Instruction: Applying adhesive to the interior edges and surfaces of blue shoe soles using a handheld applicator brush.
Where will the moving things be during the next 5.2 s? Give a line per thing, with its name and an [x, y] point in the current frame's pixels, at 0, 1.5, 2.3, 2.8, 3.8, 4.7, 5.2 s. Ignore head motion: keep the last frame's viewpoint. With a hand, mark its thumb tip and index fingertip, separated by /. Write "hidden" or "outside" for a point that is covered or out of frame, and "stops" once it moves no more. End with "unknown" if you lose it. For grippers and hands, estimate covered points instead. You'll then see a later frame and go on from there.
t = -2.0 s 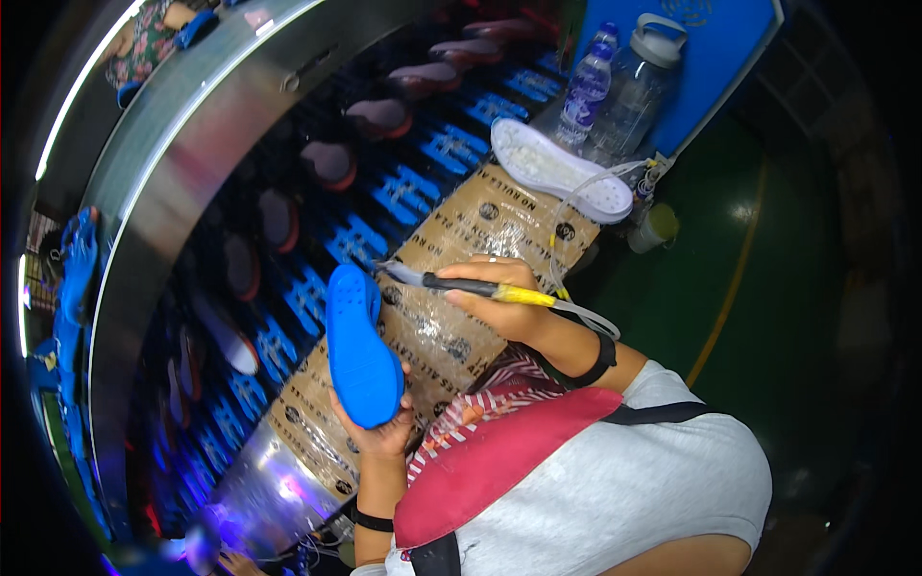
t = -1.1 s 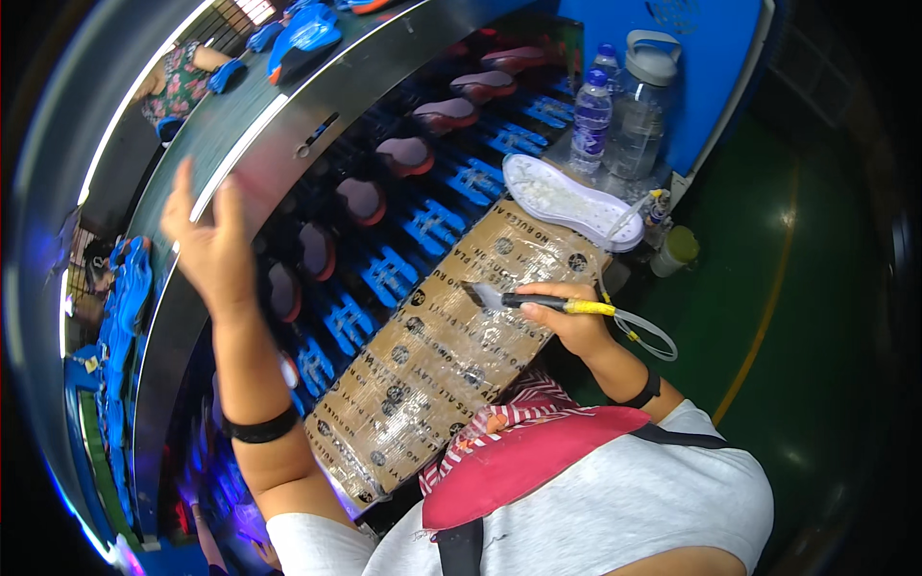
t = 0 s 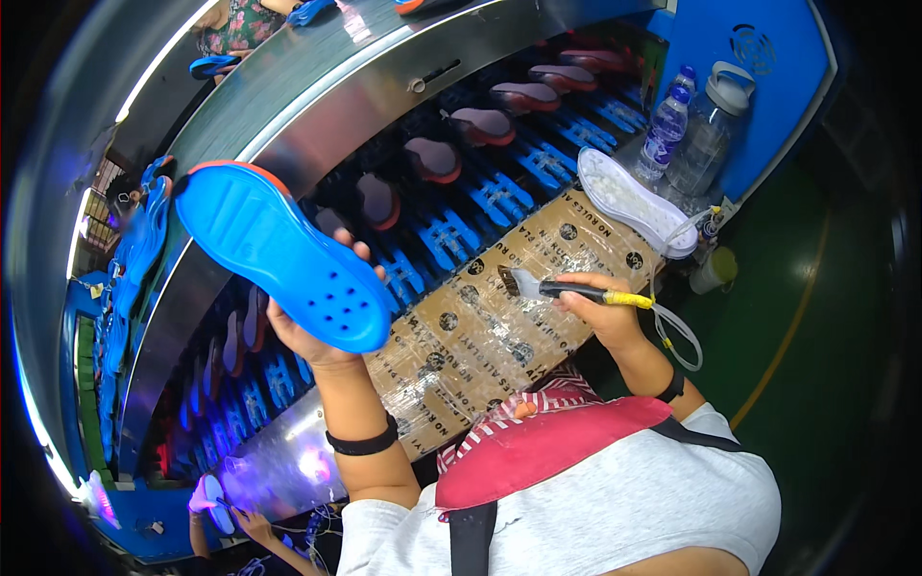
black and yellow applicator brush: [573, 291] [473, 395] [473, 403] [487, 412] [498, 351] [429, 404] [442, 401]
blue shoe sole with orange trim: [281, 256] [375, 327] [432, 328] [441, 365] [415, 361] [414, 338] [392, 337]
left hand: [274, 299]/[314, 233] [369, 347]/[412, 311] [402, 336]/[427, 328] [428, 348]/[443, 352] [363, 383]/[405, 351] [394, 380]/[428, 352] [375, 378]/[414, 328]
right hand: [561, 299]/[554, 278] [458, 410]/[442, 393] [469, 416]/[455, 409] [492, 414]/[461, 417] [491, 371]/[474, 352] [429, 399]/[413, 385] [432, 425]/[418, 411]

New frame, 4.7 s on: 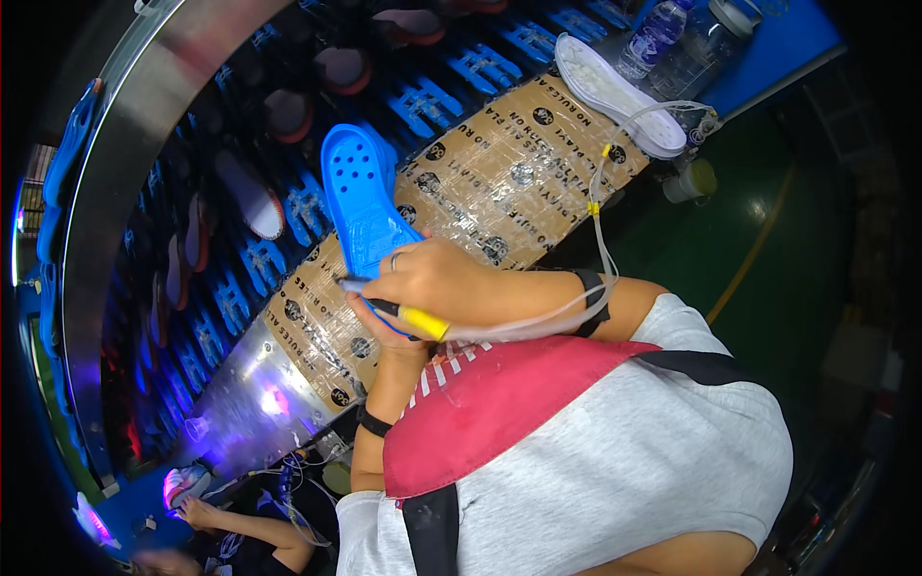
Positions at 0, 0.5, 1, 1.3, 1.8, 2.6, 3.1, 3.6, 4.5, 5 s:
black and yellow applicator brush: [392, 308] [409, 302] [429, 295] [429, 297] [437, 310] [445, 338] [454, 348] [460, 233] [593, 159] [592, 167]
blue shoe sole with orange trim: [369, 223] [342, 221] [308, 224] [292, 222] [308, 223] [419, 259] [389, 276] [400, 271] outside outside
left hand: [346, 287]/[385, 246] [322, 285]/[368, 219] [294, 288]/[327, 216] [282, 298]/[316, 219] [273, 302]/[324, 222] [342, 252]/[384, 247] [328, 265]/[362, 263] [342, 280]/[391, 257] outside outside
right hand: [392, 302]/[371, 284] [398, 336]/[379, 318] [416, 324]/[397, 300] [416, 335]/[391, 310] [427, 344]/[399, 326] [441, 350]/[422, 352] [452, 343]/[425, 349] [441, 247]/[435, 233] [578, 164]/[573, 142] [580, 174]/[572, 156]

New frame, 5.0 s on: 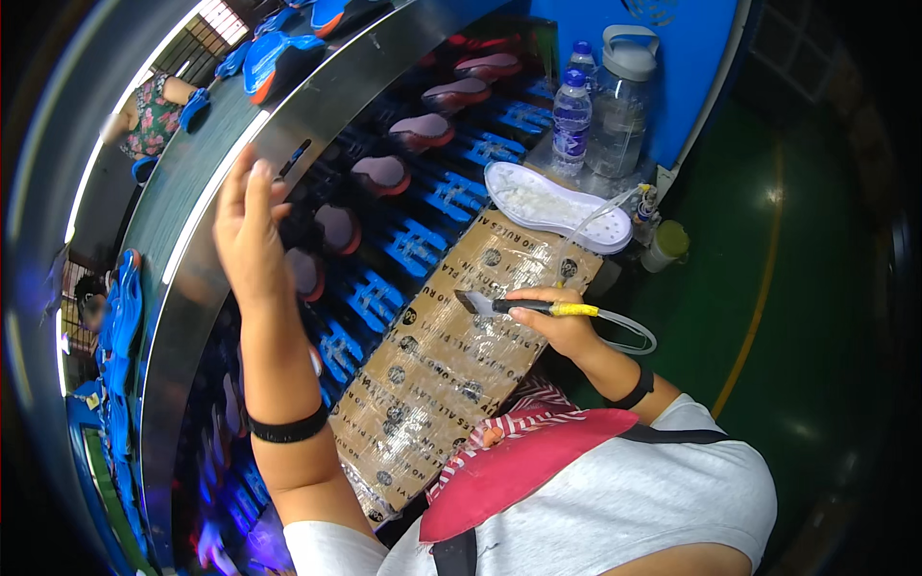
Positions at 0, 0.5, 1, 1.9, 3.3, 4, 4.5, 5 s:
black and yellow applicator brush: [526, 305] [506, 322] [495, 330] [384, 448] [419, 463] [431, 468] [426, 446] [427, 414]
blue shoe sole with orange trim: [127, 300] [128, 309] [157, 376] [353, 388] [353, 386] [391, 422] [381, 422] [355, 423]
left hand: [247, 164]/[257, 148] [126, 343]/[118, 330] [163, 410]/[165, 341] [360, 410]/[390, 384] [330, 408]/[357, 392] [372, 413]/[391, 412] [355, 419]/[378, 418] [325, 451]/[350, 414]
right hand: [515, 316]/[508, 300] [492, 334]/[486, 315] [485, 342]/[475, 323] [377, 446]/[355, 441] [421, 473]/[400, 471] [429, 468]/[408, 475] [429, 456]/[405, 456] [428, 430]/[405, 418]

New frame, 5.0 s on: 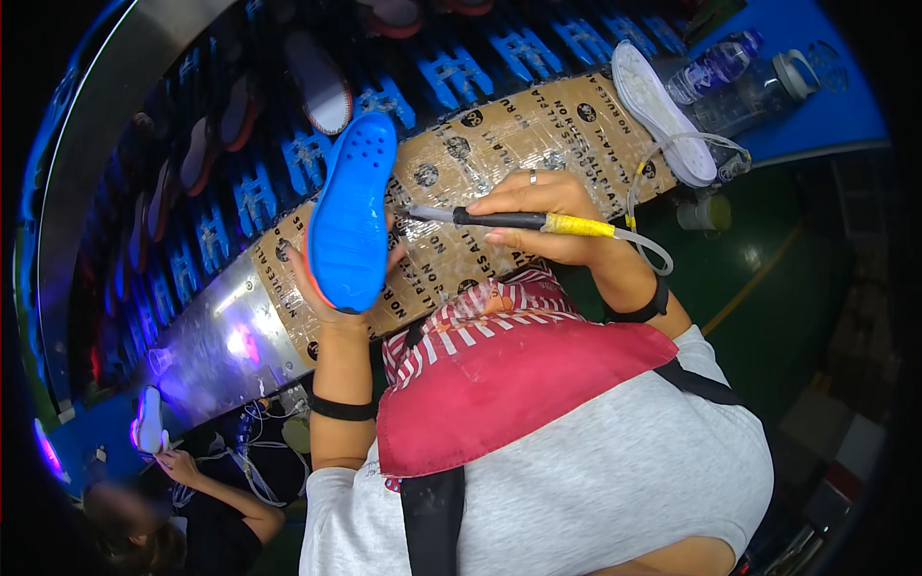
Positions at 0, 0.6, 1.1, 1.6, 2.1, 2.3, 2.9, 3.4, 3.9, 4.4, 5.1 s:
black and yellow applicator brush: [507, 220] [445, 209] [424, 244] [437, 291] [456, 263] [452, 286] [472, 316] [455, 307] [459, 304] [520, 174] [685, 174]
blue shoe sole with orange trim: [353, 213] [405, 201] [381, 180] [346, 166] [311, 155] [309, 146] [413, 178] [429, 221] [392, 231] [413, 220] hidden
left hand: [293, 242]/[346, 202] [349, 242]/[395, 199] [334, 235]/[380, 190] [307, 232]/[369, 153] [278, 230]/[328, 149] [272, 232]/[325, 149] [305, 204]/[369, 168] [351, 187]/[391, 193] [327, 210]/[366, 210] [351, 215]/[404, 203] unknown
right hand: [492, 244]/[475, 213] [432, 211]/[426, 183] [407, 246]/[400, 213] [420, 316]/[396, 290] [434, 302]/[408, 268] [437, 309]/[411, 284] [459, 339]/[433, 327] [454, 316]/[429, 313] [446, 328]/[428, 310] [496, 182]/[492, 159] [673, 178]/[675, 151]

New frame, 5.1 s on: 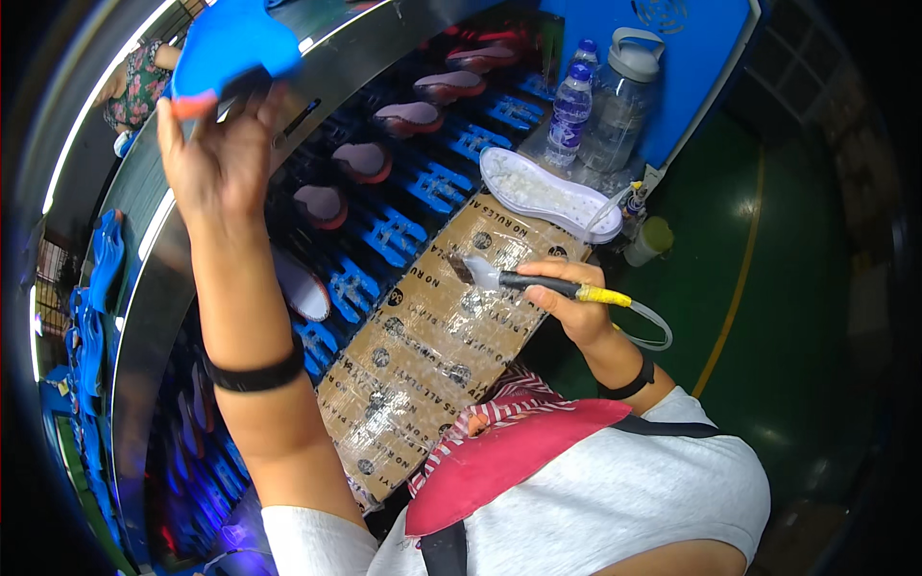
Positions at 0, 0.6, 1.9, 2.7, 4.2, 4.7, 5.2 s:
black and yellow applicator brush: [540, 284] [526, 292] [541, 283] [508, 296] [403, 429] [393, 426] [398, 463]
blue shoe sole with orange trim: [235, 50] [254, 38] [254, 38] hidden hidden hidden hidden
blue shoe sole with orange trim: hidden hidden [265, 17] [113, 292] [346, 380] [322, 385] [283, 410]
right hand: [530, 294]/[524, 271] [515, 303]/[506, 279] [530, 293]/[520, 273] [499, 306]/[488, 287] [388, 439]/[364, 424] [382, 446]/[361, 433] [392, 480]/[364, 469]

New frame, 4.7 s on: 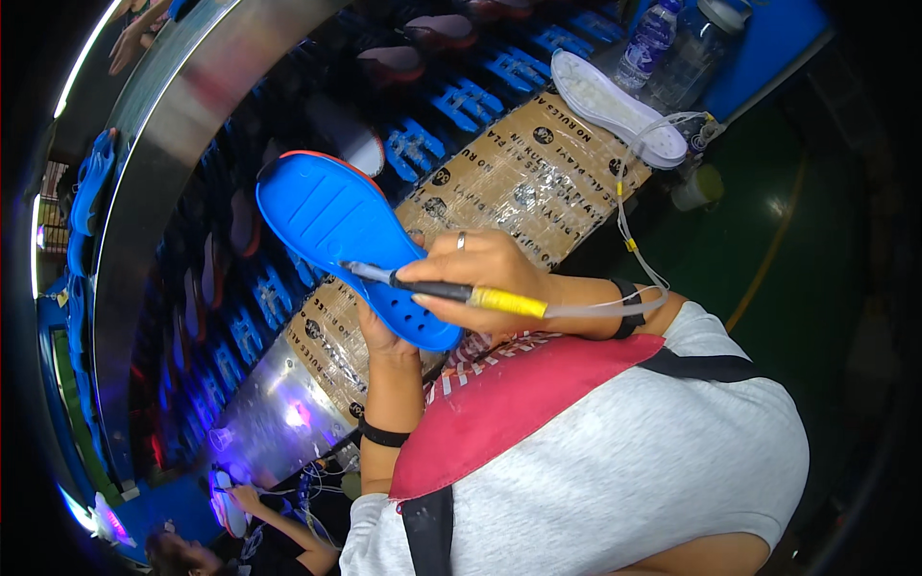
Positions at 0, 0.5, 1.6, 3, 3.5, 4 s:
black and yellow applicator brush: [444, 289] [438, 337] [464, 333] [445, 275] [408, 320] [407, 325]
blue shoe sole with orange trim: [354, 248] [306, 273] [414, 294] [403, 274] [362, 262] [334, 256]
left hand: [351, 279]/[393, 238] [306, 295]/[338, 242] [393, 284]/[412, 278] [367, 320]/[412, 286] [343, 324]/[377, 276] [315, 320]/[354, 251]
right hand: [425, 313]/[406, 293] [427, 357]/[398, 340] [467, 345]/[436, 354] [428, 289]/[411, 265] [389, 329]/[375, 315] [396, 347]/[376, 327]

